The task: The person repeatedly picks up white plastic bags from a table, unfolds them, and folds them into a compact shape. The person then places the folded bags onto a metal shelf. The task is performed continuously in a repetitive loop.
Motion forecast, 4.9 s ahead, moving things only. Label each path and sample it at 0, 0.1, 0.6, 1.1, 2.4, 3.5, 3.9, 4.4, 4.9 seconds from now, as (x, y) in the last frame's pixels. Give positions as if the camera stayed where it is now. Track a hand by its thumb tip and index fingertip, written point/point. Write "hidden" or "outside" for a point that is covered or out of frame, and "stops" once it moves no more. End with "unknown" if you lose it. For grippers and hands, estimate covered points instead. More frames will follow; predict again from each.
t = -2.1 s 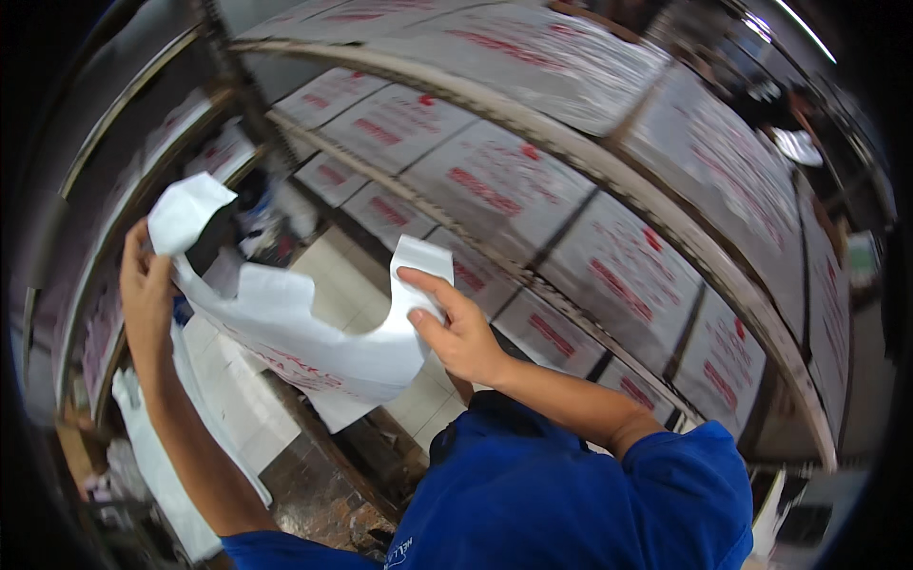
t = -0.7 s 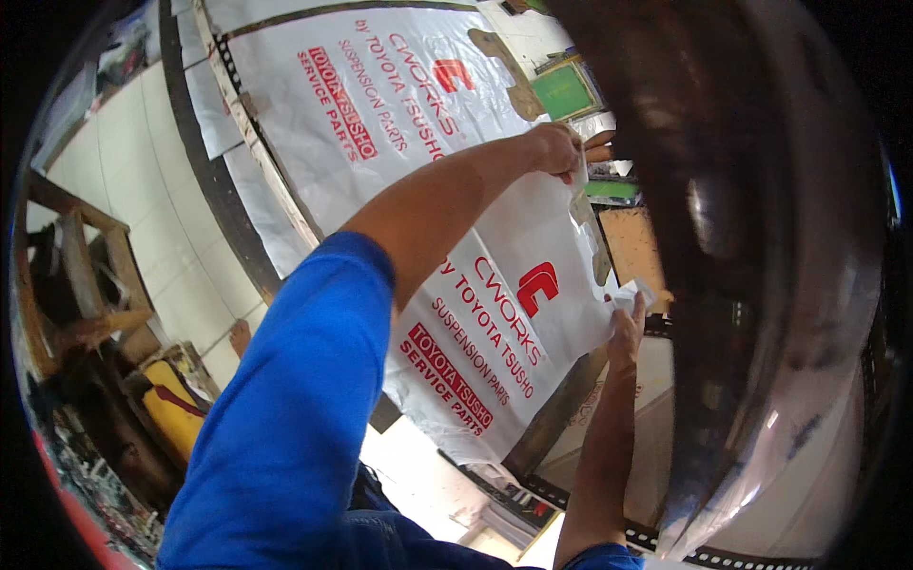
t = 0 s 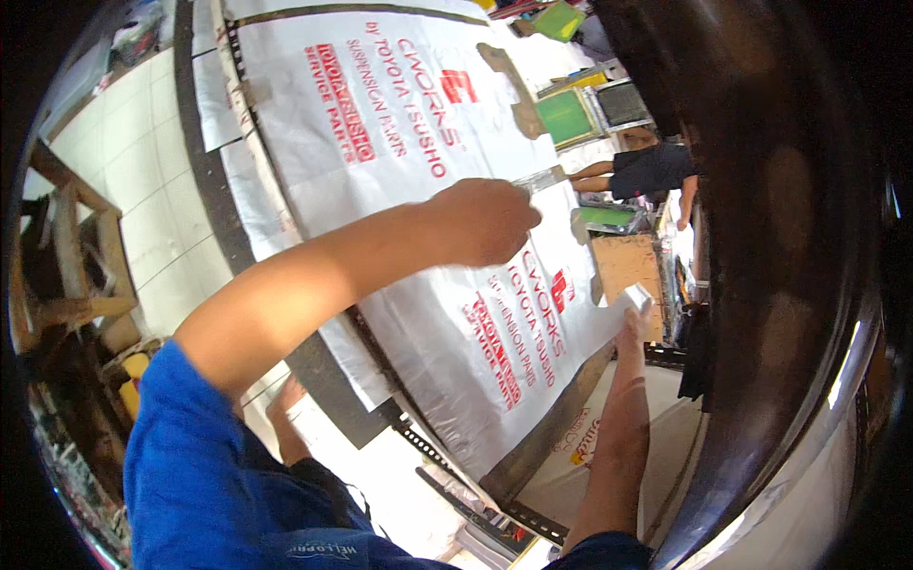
white plastic bag with red print: (506, 325) (510, 314) (498, 327) (465, 293) stops
left hand: (517, 235)/(513, 231) (454, 272)/(456, 263) (386, 331)/(390, 305) (371, 344)/(363, 329) unknown
right hand: (629, 310)/(647, 295) (635, 302)/(653, 296) (578, 388)/(597, 376) (546, 371)/(566, 348) (179, 133)/(184, 136) unknown

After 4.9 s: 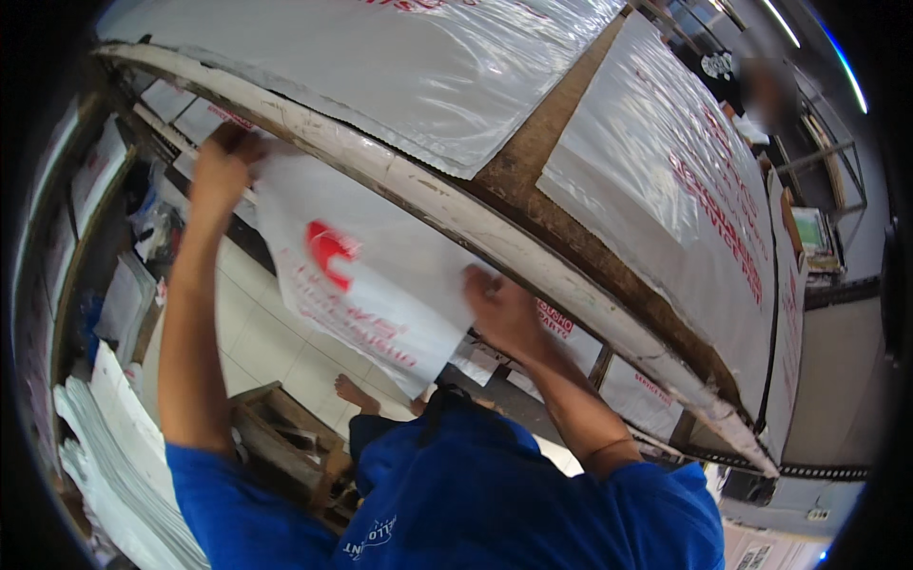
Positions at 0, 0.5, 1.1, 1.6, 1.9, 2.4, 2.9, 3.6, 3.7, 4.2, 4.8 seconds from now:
white plastic bag with red print: (357, 278) (517, 281) (550, 269) (555, 267) (532, 265) stops
white plastic bag with red print: hidden hidden hidden hidden hidden hidden outside hidden hidden (58, 321) (170, 236)
left hand: (254, 139)/(253, 138) (517, 132)/(511, 134) (455, 320)/(451, 303) (448, 325)/(450, 312) (398, 352)/(388, 339) (161, 482)/(153, 481) unknown
right hand: (470, 277)/(492, 220) (626, 209)/(634, 186) (647, 221)/(651, 201) (657, 218)/(668, 205) (620, 193)/(631, 175) (213, 344)/(201, 333) (217, 343)/(210, 339) (114, 395)/(118, 386) (103, 382)/(110, 372) (90, 243)/(92, 206) (257, 189)/(271, 145)

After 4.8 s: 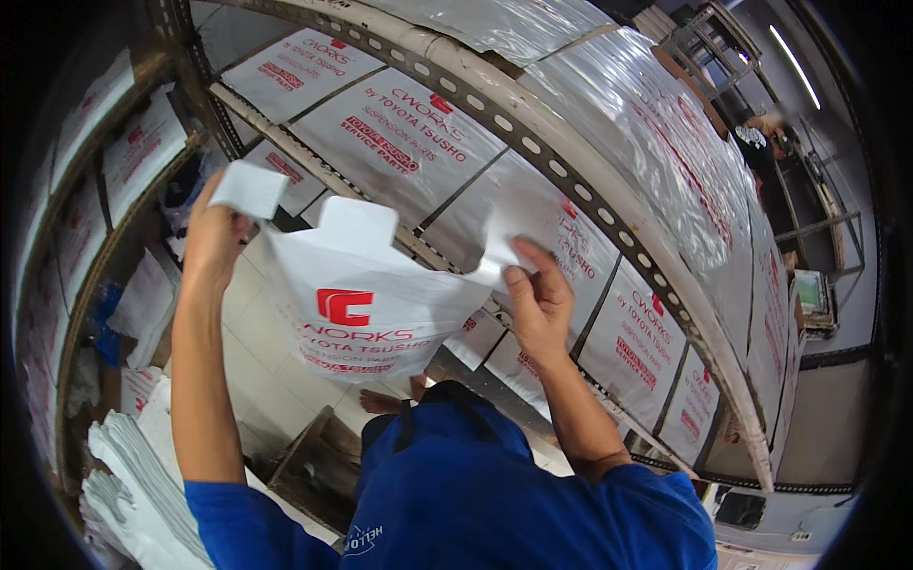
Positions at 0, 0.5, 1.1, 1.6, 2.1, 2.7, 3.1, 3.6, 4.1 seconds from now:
white plastic bag with red print: (364, 306) (512, 250) (548, 242) (549, 253) (547, 248) hidden hidden hidden hidden
left hand: (234, 186)/(248, 168) (489, 102)/(488, 96) (474, 264)/(465, 245) (468, 298)/(464, 285) (475, 303)/(472, 280) (217, 482)/(198, 480) outside outside unknown
right hand: (504, 282)/(516, 239) (626, 198)/(634, 182) (650, 199)/(654, 184) (650, 205)/(654, 194) (647, 199)/(660, 192) (282, 233)/(269, 224) (232, 336)/(235, 335) (277, 305)/(284, 305) (150, 460)/(143, 452)

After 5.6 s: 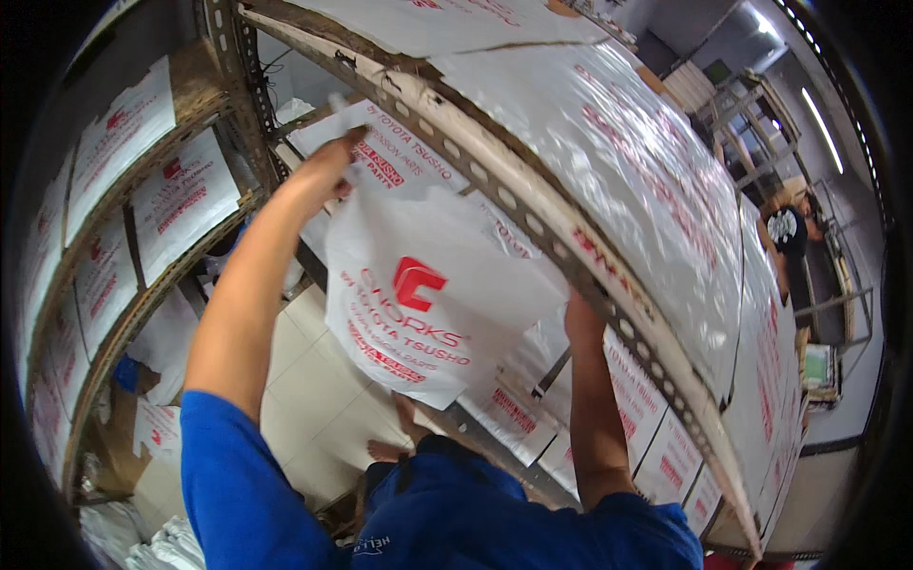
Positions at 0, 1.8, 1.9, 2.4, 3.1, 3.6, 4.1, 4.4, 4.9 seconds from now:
white plastic bag with red print: (421, 306) (522, 265) (507, 263) (490, 251) stops
left hand: (369, 128)/(369, 151) (430, 310)/(428, 286) (420, 318)/(416, 292) (263, 443)/(247, 426) outside unknown
right hand: (569, 278)/(588, 247) (643, 230)/(658, 221) (621, 227)/(632, 219) (302, 395)/(284, 377) (288, 342)/(288, 340) (261, 377)/(261, 372) (227, 426)/(229, 425) (162, 535)/(149, 520) (92, 331)/(85, 333)

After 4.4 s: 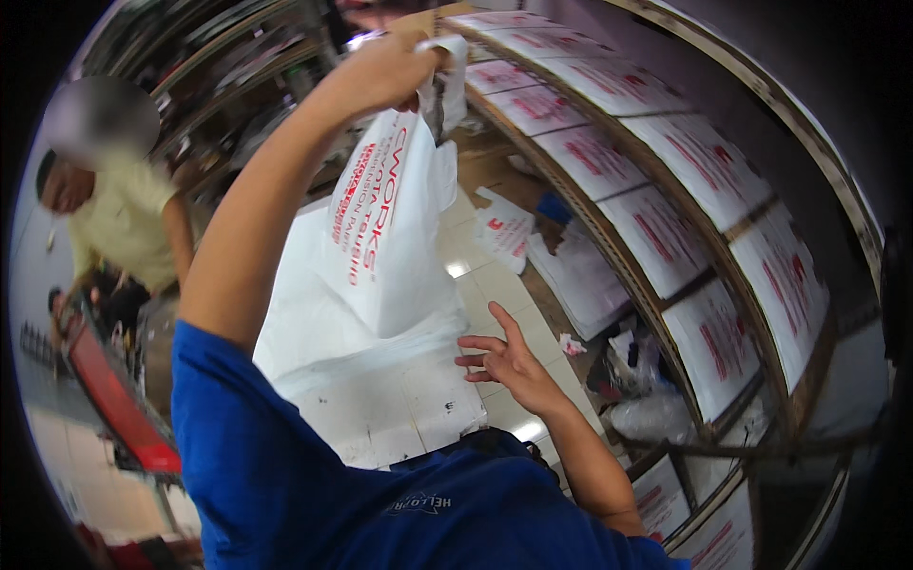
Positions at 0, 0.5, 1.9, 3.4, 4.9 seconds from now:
white plastic bag with red print: (388, 214) (681, 327) (659, 568) (694, 560) hidden
left hand: (429, 62)/(426, 61) (648, 81)/(644, 105) (771, 550)/(782, 542) (726, 495)/(736, 487) (329, 438)/(324, 429)
right hand: (490, 357)/(491, 312) (693, 351)/(690, 329) outside outside (535, 432)/(537, 428)

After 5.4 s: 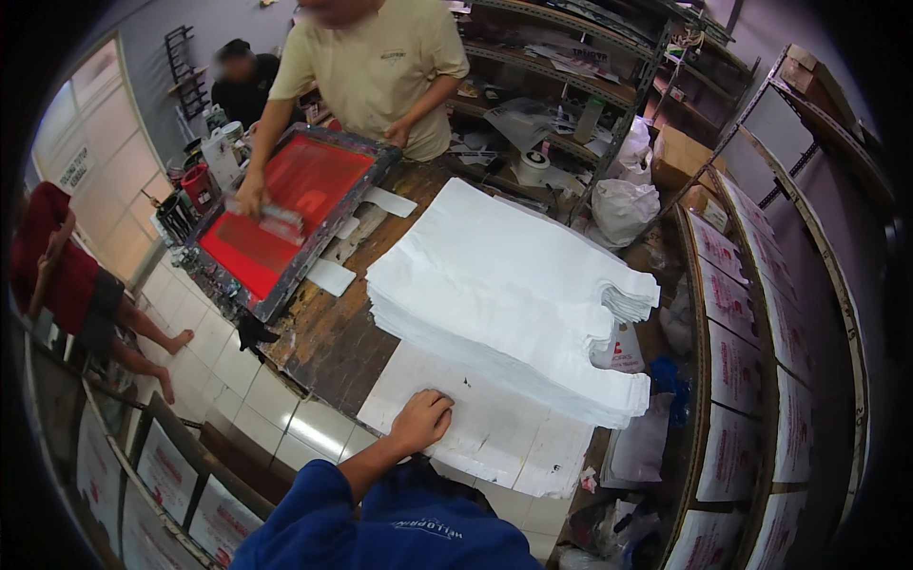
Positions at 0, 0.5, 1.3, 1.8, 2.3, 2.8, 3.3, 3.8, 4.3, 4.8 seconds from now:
white plastic bag with red print: hidden hidden hidden hidden (319, 218) (319, 218) (347, 180) (490, 201) (717, 362) (687, 536)
left hand: (448, 414)/(451, 406) (449, 413)/(450, 405) (425, 395)/(430, 389) (432, 389)/(431, 380) (436, 397)/(439, 395) (376, 317)/(377, 307) (414, 166)/(396, 128) (585, 198)/(579, 196) (831, 306)/(832, 300) (823, 495)/(820, 492)
right hand: (509, 534)/(510, 534) (528, 508)/(528, 507) (518, 513)/(518, 515) (475, 567)/outside (518, 536)/(517, 535) (506, 528)/(510, 525) (516, 535)/(517, 535) (527, 535)/(523, 534) (654, 479)/(663, 453) outside

